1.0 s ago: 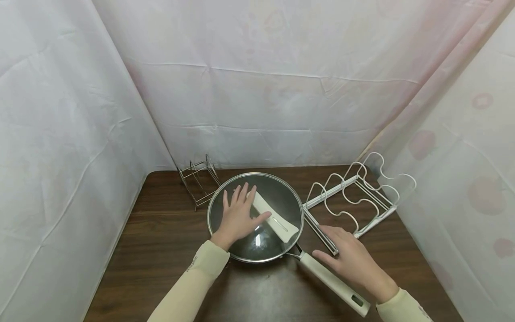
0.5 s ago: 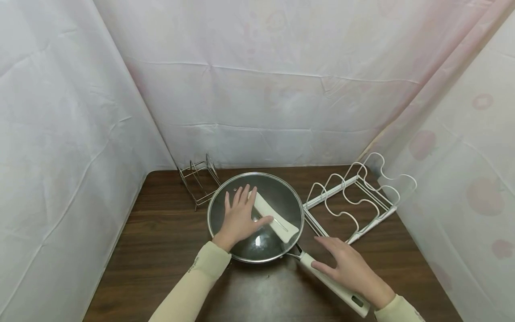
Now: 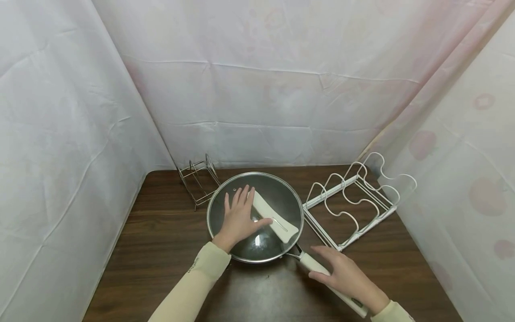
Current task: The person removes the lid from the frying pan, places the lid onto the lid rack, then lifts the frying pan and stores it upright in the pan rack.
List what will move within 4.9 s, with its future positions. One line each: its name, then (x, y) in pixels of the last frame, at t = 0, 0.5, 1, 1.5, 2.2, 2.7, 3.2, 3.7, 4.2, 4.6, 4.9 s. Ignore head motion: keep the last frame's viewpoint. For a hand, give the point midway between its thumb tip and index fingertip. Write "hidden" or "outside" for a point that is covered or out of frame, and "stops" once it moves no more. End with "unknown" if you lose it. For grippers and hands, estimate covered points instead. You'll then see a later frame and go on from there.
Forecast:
right hand: (310, 262) (306, 268) (302, 271) (300, 271) (296, 270) (294, 269) (292, 270) stops

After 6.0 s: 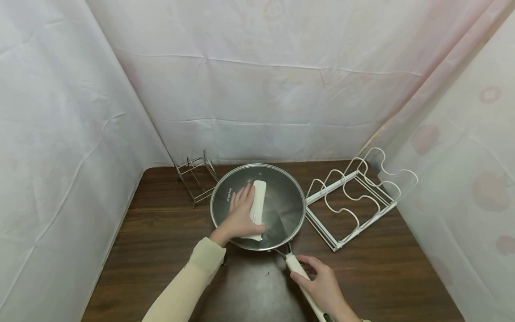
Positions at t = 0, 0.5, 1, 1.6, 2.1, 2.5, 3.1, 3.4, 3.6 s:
glass lid with cream handle: (258, 207) (258, 207) (258, 206) (259, 206) (258, 207) (260, 204) (268, 197) (267, 190) (264, 186)
left hand: (257, 207) (255, 208) (257, 206) (256, 204) (256, 204) (253, 201) (251, 194) (247, 190) (243, 187)

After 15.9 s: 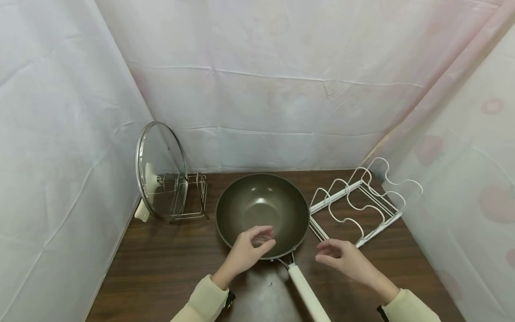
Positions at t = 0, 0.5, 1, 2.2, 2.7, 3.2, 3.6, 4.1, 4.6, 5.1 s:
dark frying pan with cream handle: (262, 217) (262, 217) (262, 217) (262, 217) (262, 217) (263, 213) (261, 206) stops
left hand: (274, 237) (282, 258) (285, 271) (298, 272) (297, 271) (290, 268) (281, 258) (273, 254) (271, 263) (272, 266)
right hand: (316, 255) (318, 264) (319, 260) (312, 297) (307, 302) (295, 300) (283, 291) (270, 286) (277, 277) (338, 224)

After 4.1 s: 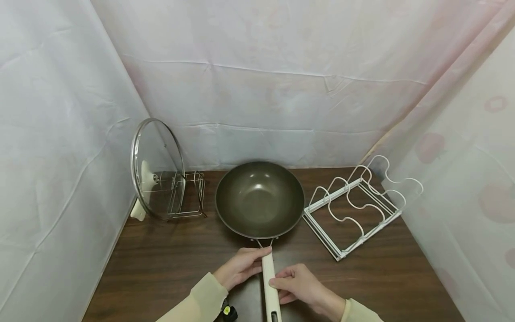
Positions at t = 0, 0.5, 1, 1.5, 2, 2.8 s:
left hand: (272, 254) (270, 263) (271, 266) stops
right hand: (269, 286) (276, 277) (338, 224) (373, 203) (376, 207) (376, 208)

